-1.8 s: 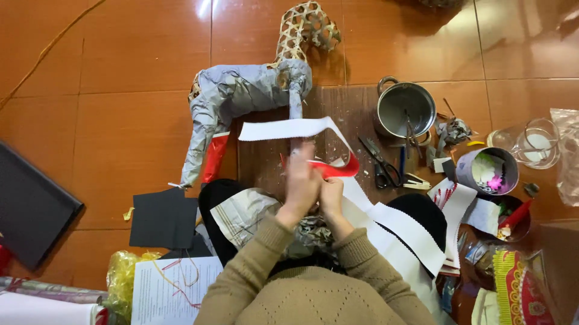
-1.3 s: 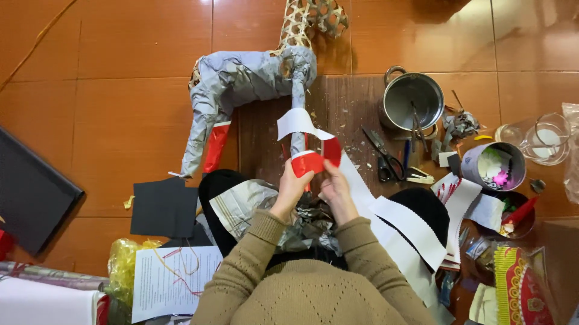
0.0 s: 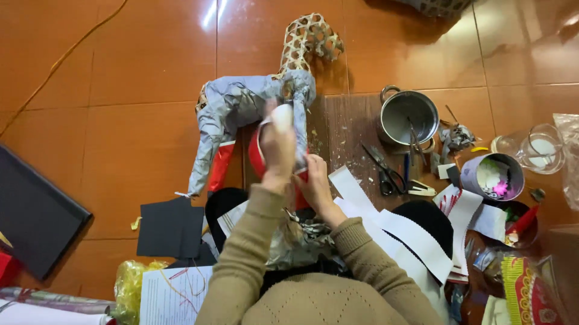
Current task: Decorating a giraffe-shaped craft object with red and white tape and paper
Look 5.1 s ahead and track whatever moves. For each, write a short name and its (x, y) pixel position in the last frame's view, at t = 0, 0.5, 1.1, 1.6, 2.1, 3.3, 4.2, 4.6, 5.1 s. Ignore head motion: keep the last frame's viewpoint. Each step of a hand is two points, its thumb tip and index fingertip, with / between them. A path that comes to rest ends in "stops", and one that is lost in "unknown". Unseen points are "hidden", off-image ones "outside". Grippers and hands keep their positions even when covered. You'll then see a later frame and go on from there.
giraffe-shaped craft figure: (261, 97) (261, 100) (260, 102) (261, 105) (264, 101) (261, 102) (261, 102) (262, 104) (266, 109)
red and white paper strip: (268, 144) (325, 148) (342, 161) (293, 171) (278, 142) (322, 145) (311, 157) (297, 163) (302, 164)
left hand: (288, 122)/(278, 108) (313, 169)/(294, 158) (310, 174)/(294, 160) (315, 173)/(299, 158) (291, 135)/(267, 109) (314, 156)/(294, 144) (311, 159)/(294, 145) (319, 167)/(301, 144) (322, 170)/(292, 145)
right hand: (290, 178)/(304, 156) (310, 159)/(316, 173) (364, 170)/(362, 174) (292, 162)/(295, 162) (294, 159)/(310, 141) (359, 145)/(355, 138) (313, 145)/(317, 140) (291, 140)/(294, 151) (299, 143)/(298, 148)

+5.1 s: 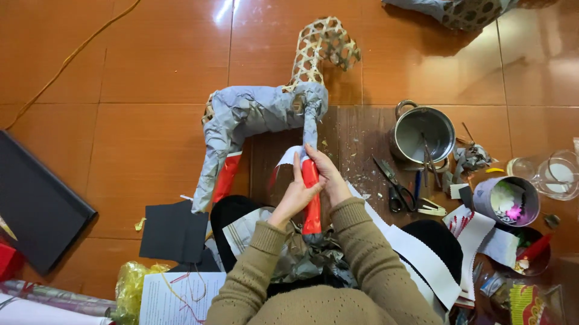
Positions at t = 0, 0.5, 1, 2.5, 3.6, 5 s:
red and white paper strip: (305, 169) (312, 179) (314, 151) (312, 161) (309, 164) (311, 152)
left hand: (326, 180)/(295, 151) (329, 134)/(320, 108) (322, 151)/(306, 144) (315, 147)/(304, 124) (292, 137)/(296, 127) (317, 157)/(303, 141)
right hand: (303, 145)/(302, 150) (303, 164)/(311, 153) (320, 144)/(323, 153) (426, 160)/(428, 162) (339, 174)/(332, 165) (321, 121)/(309, 134)

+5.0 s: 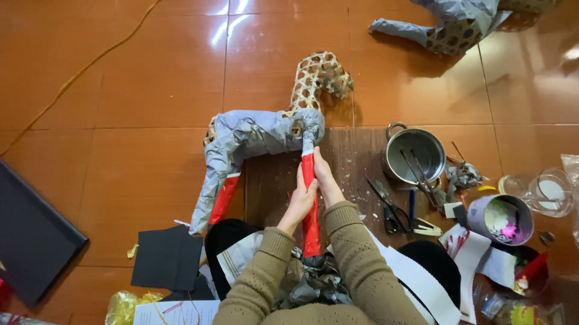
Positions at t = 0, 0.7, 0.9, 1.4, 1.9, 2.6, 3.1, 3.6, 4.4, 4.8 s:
left hand: (315, 179)/(301, 164) (293, 126)/(303, 111) (290, 127)/(300, 117) (295, 134)/(299, 135) (292, 139)/(296, 139) (295, 143)/(294, 135) (294, 144)/(295, 127) (288, 139)/(288, 126) (296, 122)/(294, 122) (297, 125)/(295, 124)
right hand: (317, 146)/(306, 158) (378, 210)/(372, 204) (394, 238)/(384, 234) (394, 234)/(384, 229) (391, 234)/(383, 228) (388, 232)/(381, 227) stops

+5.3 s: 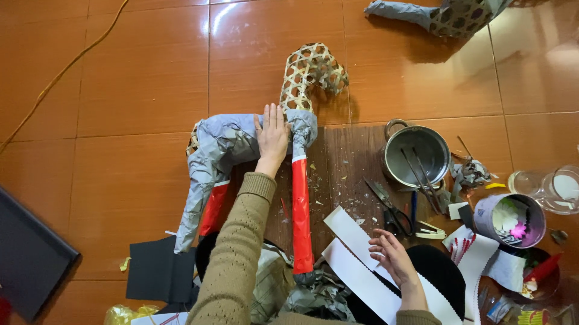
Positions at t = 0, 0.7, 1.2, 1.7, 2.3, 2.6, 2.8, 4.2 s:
giraffe-shaped craft figure: (256, 136) (255, 135) (256, 136) (256, 136) (257, 139) (256, 140) (256, 142) (313, 137)
white-backed paper strip: (367, 283) (367, 283) (367, 283) (367, 283) (373, 310) outside stops
left hand: (290, 123)/(279, 106) (283, 142)/(291, 123) (288, 137)/(291, 125) (291, 135)/(291, 126) (198, 200)/(186, 191) (168, 237)/(170, 229) (176, 241)/(177, 232) (257, 238)/(255, 231)
right hand: (380, 236)/(374, 230) (380, 234)/(375, 229) (380, 235)/(375, 230) (381, 236)/(375, 230) (358, 243)/(356, 243) (308, 211)/(310, 197) (284, 175)/(285, 168) (410, 232)/(410, 219)

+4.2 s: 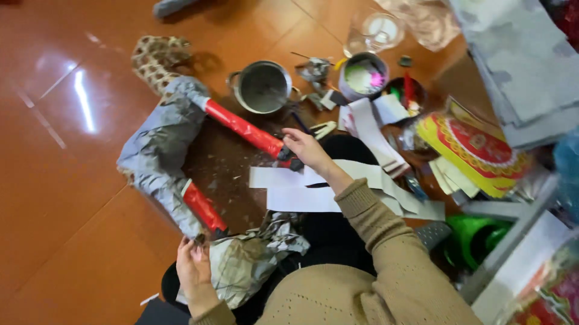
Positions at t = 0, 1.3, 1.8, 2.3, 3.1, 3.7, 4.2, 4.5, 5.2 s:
black paper sheet: hidden outside outside outside (140, 316) (152, 291) (175, 287) (224, 285) (207, 241)
black paper sheet: hidden outside outside outside (144, 313) outside outside stops
left hand: (191, 242)/(186, 238) (204, 321)/(205, 321) (197, 318)/(200, 318) outside (168, 315)/(168, 309) outside (227, 299)/(164, 295) (225, 304)/(223, 292) (189, 246)/(204, 237)
right hand: (284, 140)/(281, 131) (238, 250)/(239, 251) (225, 307)/(222, 309) outside (175, 320)/(173, 318) (185, 263)/(191, 257) (194, 310)/(194, 302) (221, 272)/(214, 268) (226, 220)/(217, 208)

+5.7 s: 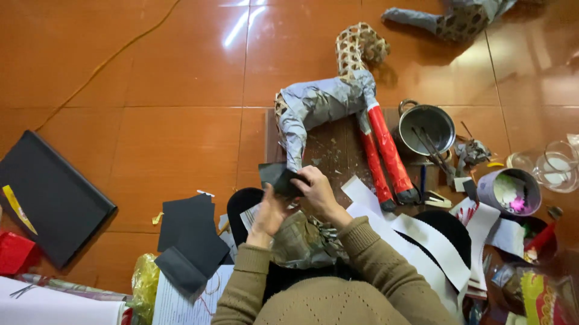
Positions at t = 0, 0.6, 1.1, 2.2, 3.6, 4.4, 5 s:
white-backed paper strip: (403, 251) (403, 251) (403, 251) (403, 251) (390, 214) (414, 157) (401, 181)
black paper sheet: (281, 180) (291, 180) (308, 187) (302, 185) (294, 186) (298, 195) (300, 186)
left hand: (268, 182)/(291, 186) (296, 179)/(297, 180) (306, 168)/(298, 164) (306, 171)/(302, 174) (308, 175)/(301, 175) (307, 175)/(308, 180) (287, 154)/(308, 170)
right hand: (292, 180)/(296, 176) (295, 160)/(305, 151) (298, 172)/(308, 155) (300, 183)/(309, 175) (356, 208)/(357, 212) (399, 139)/(393, 138) (388, 159)/(378, 138)

